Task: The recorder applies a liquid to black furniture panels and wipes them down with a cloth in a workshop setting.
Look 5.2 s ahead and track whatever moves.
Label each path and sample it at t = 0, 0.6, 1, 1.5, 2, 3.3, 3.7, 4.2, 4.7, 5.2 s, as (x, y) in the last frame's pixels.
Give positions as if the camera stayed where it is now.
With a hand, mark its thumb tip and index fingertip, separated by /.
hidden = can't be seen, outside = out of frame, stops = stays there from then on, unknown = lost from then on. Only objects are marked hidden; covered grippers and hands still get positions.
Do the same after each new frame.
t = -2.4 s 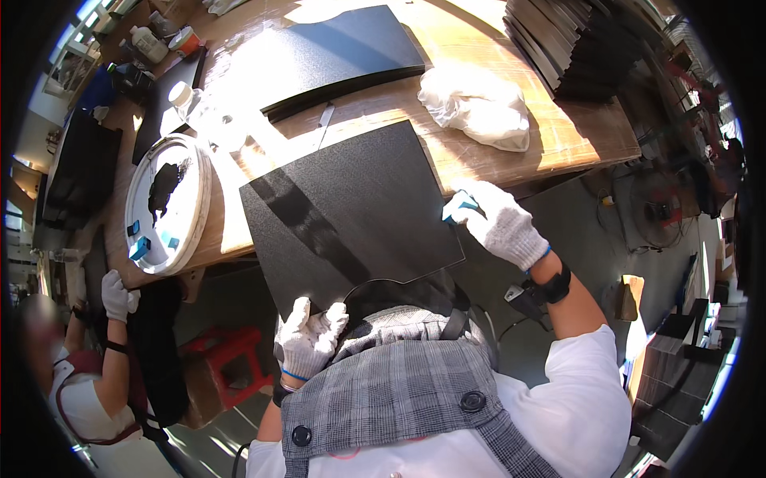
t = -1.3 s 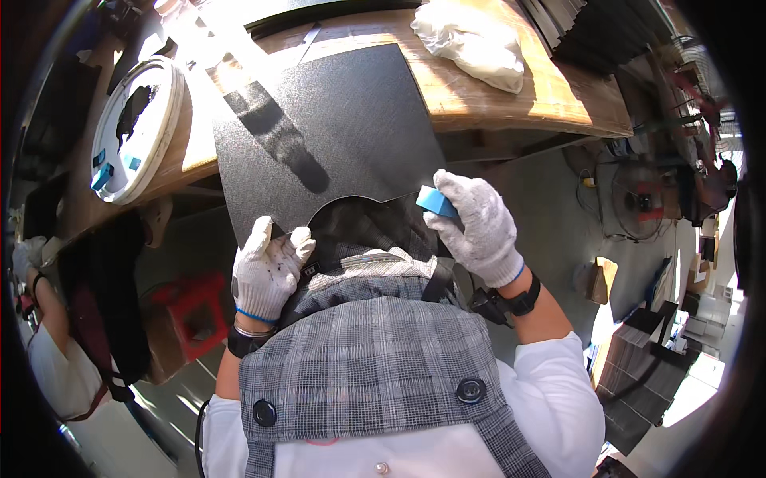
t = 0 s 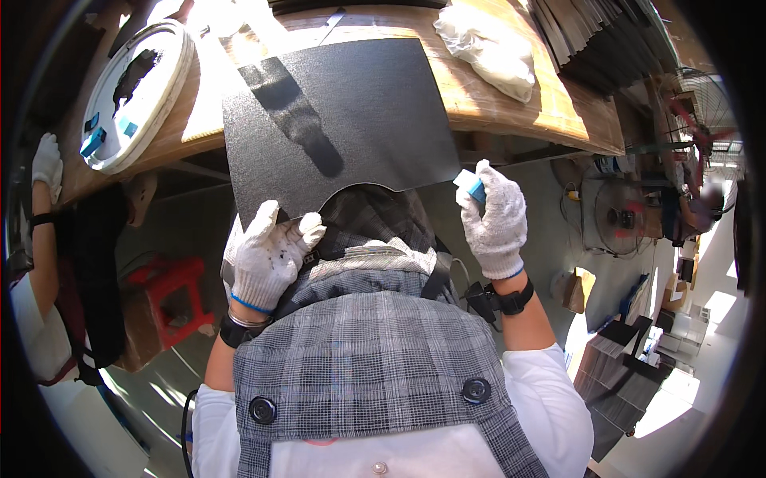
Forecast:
black notched panel: (337, 119) (335, 122) (334, 123) (334, 122) (334, 122) (319, 125) (306, 133) (324, 123) stops
blue sponge applicator: (470, 185) (449, 190) (422, 196) (395, 191) (379, 190) (350, 202) (329, 213) (292, 228) (276, 251) (365, 197)
left hand: (264, 205)/(285, 208) (259, 208)/(281, 205) (244, 215)/(275, 203) (252, 217)/(279, 200) (261, 221)/(284, 199) (249, 213)/(284, 192) (251, 235)/(275, 207) (288, 242)/(271, 212) (256, 223)/(279, 202) (215, 207)/(277, 188)
right hand: (469, 196)/(486, 167) (432, 204)/(444, 172) (410, 208)/(415, 175) (394, 202)/(394, 170) (388, 207)/(386, 174) (348, 223)/(331, 186) (336, 230)/(306, 197) (311, 244)/(268, 218) (295, 253)/(258, 230) (365, 215)/(347, 181)

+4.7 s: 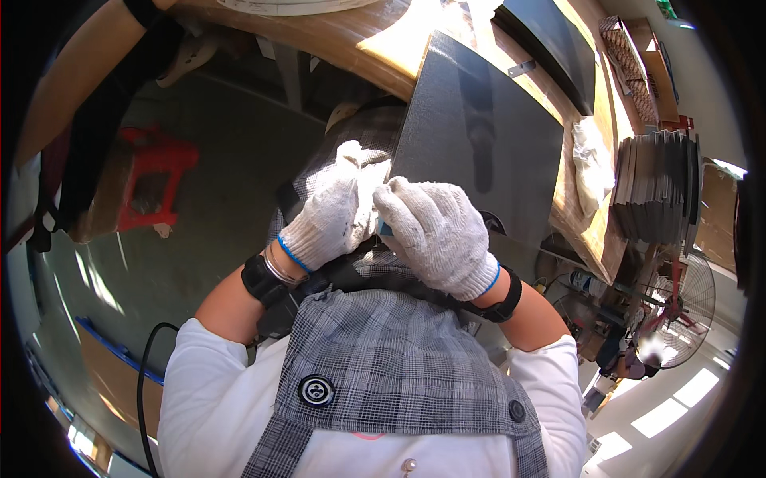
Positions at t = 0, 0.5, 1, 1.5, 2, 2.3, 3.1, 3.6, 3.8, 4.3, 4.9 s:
black notched panel: (481, 143) (482, 143) (480, 145) (483, 142) (551, 104) (502, 149) (483, 137) (490, 137) (483, 136) (492, 124) (487, 107)
blue sponge applicator: (385, 225) (483, 226) (480, 229) (574, 161) (655, 204) (584, 234) (562, 152) (480, 204) (553, 155) (425, 163) (400, 180)
left hand: (361, 179)/(379, 169) (337, 134)/(395, 158) (337, 135)/(383, 160) (393, 143)/(400, 136) (415, 99)/(429, 86) (424, 94)/(423, 70) (347, 133)/(415, 143) (372, 153)/(421, 162) (357, 144)/(416, 159) (353, 143)/(414, 156) (363, 146)/(410, 162)
right hand: (397, 235)/(385, 195) (465, 237)/(488, 208) (473, 238)/(497, 210) (591, 167)/(579, 154) (658, 212)/(647, 187) (590, 234)/(581, 215) (592, 151)/(548, 142) (505, 174)/(454, 183) (562, 154)/(527, 135) (429, 192)/(422, 133) (412, 180)/(377, 143)

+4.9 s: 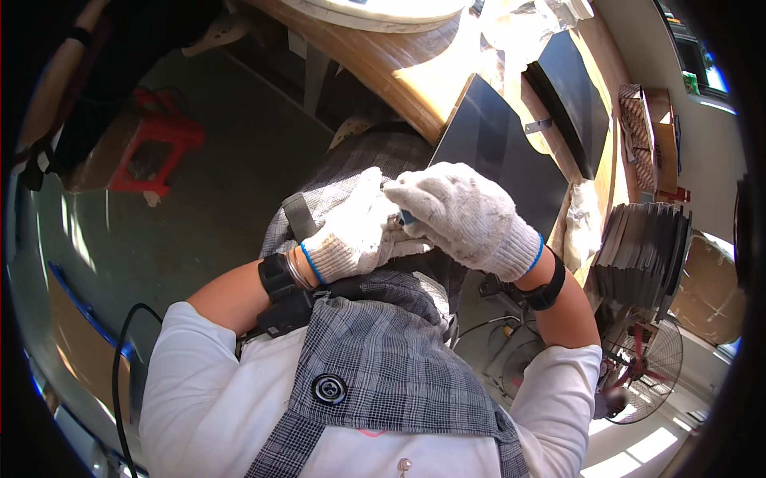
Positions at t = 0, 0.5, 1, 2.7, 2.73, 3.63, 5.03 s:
black notched panel: (500, 160) (485, 196) (490, 179) (468, 202) (466, 201) (472, 206) (474, 211)
blue sponge applicator: (407, 215) (462, 105) (486, 62) (502, 101) (497, 102) (521, 149) (532, 153)
left hand: (375, 171)/(415, 196) (382, 178)/(425, 203) (400, 236)/(429, 217) (364, 230)/(398, 223) (363, 231)/(397, 224) (394, 233)/(403, 211) (396, 222)/(402, 206)
right hand: (418, 217)/(394, 176) (461, 124)/(448, 85) (484, 78)/(479, 45) (518, 112)/(516, 88) (516, 113)/(512, 89) (527, 157)/(527, 128) (533, 169)/(532, 144)

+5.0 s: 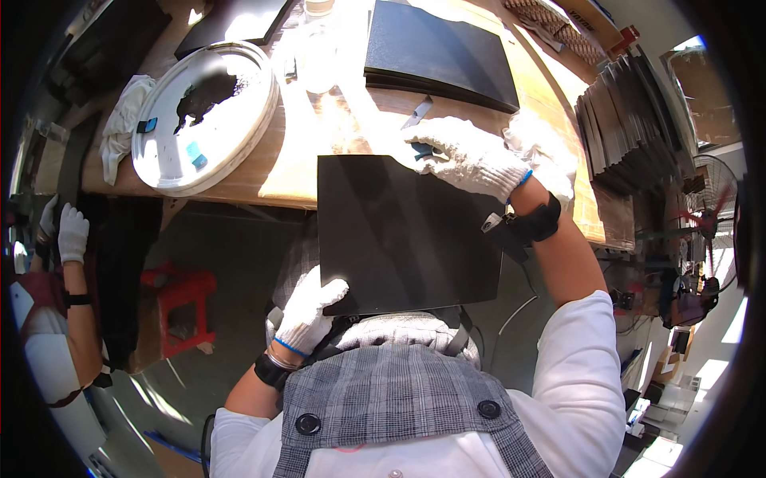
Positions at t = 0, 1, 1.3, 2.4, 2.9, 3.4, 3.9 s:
blue sponge applicator: (421, 149) (489, 145) (466, 145) (509, 166) (510, 182) (506, 192) (511, 242)
left hand: (344, 290)/(347, 272) (336, 293)/(332, 270) (338, 296)/(336, 274) (324, 286)/(326, 269) (331, 305)/(330, 280) (327, 295)/(324, 273) (318, 301)/(324, 277)
right hand: (432, 163)/(417, 141) (481, 158)/(477, 134) (469, 153)/(464, 132) (510, 171)/(513, 152) (508, 189)/(510, 169) (510, 200)/(513, 179) (514, 252)/(518, 229)

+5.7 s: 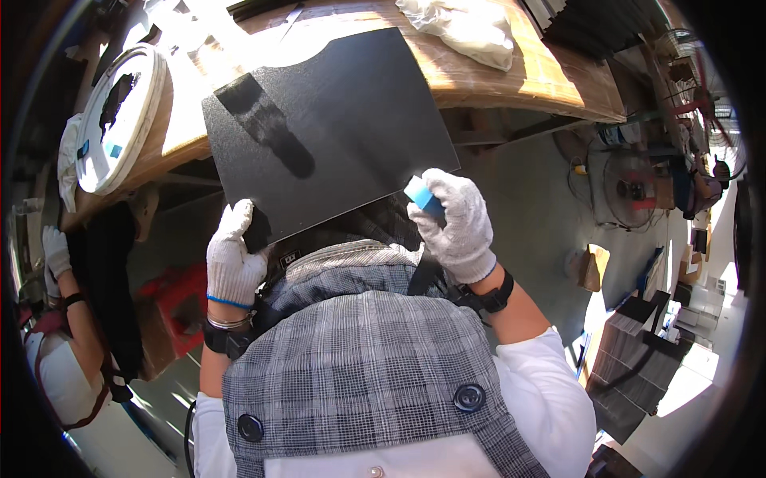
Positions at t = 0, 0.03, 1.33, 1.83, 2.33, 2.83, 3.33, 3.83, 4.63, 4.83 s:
black notched panel: (329, 136) (330, 136) (322, 134) (312, 134) (318, 134) (322, 134) (319, 132) (311, 136) (303, 131) (305, 131)
blue sponge applicator: (424, 197) (415, 204) (407, 197) (409, 192) (488, 174) (500, 170) (412, 196) (364, 212) (312, 244) (300, 252)
left hand: (271, 243)/(252, 204) (272, 242)/(252, 203) (255, 214)/(263, 192) (229, 206)/(255, 191) (229, 208)/(256, 193) (228, 208)/(256, 193) (229, 210)/(255, 191) (230, 208)/(256, 190) (258, 229)/(256, 205) (260, 230)/(259, 205)
right hand: (418, 209)/(436, 182) (415, 210)/(432, 183) (408, 214)/(395, 187) (400, 209)/(396, 178) (468, 178)/(486, 159) (473, 173)/(497, 157) (399, 211)/(399, 182) (372, 226)/(341, 204) (298, 262)/(264, 254) (310, 253)/(273, 249)

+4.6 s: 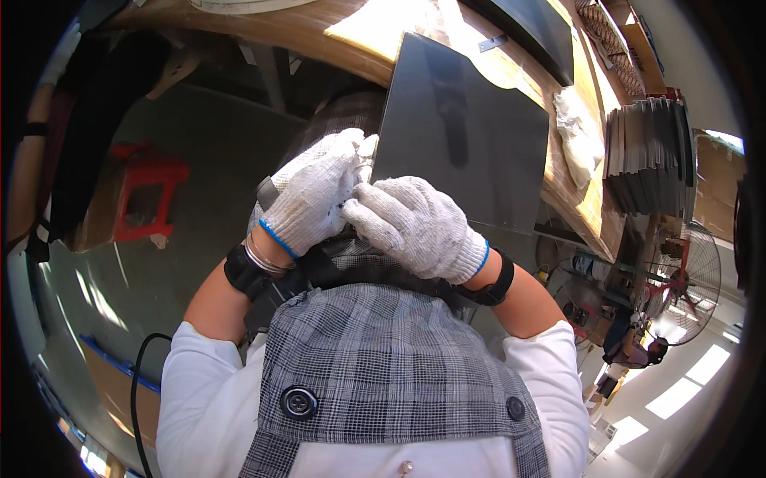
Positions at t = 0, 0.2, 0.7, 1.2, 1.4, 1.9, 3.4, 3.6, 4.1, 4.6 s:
black notched panel: (462, 134) (461, 134) (464, 143) (470, 146) (469, 147) (469, 146) (468, 141) (470, 130) (454, 141) (447, 125)
blue sponge applicator: (427, 232) (413, 232) (464, 235) (509, 243) (510, 241) (512, 241) (450, 221) (364, 186) outside outside
left hand: (352, 178)/(355, 153) (347, 179)/(356, 155) (340, 143)/(365, 146) (336, 130)/(382, 143) (335, 129)/(378, 143) (337, 132)/(375, 144) (345, 132)/(374, 149) (351, 157)/(357, 136) (341, 125)/(358, 148) (355, 138)/(361, 155)
right hand: (387, 236)/(367, 210) (410, 237)/(397, 215) (458, 245)/(466, 222) (538, 240)/(506, 220) (539, 236)/(500, 223) (510, 245)/(524, 218) (442, 233)/(449, 203) (371, 204)/(358, 156) outside outside

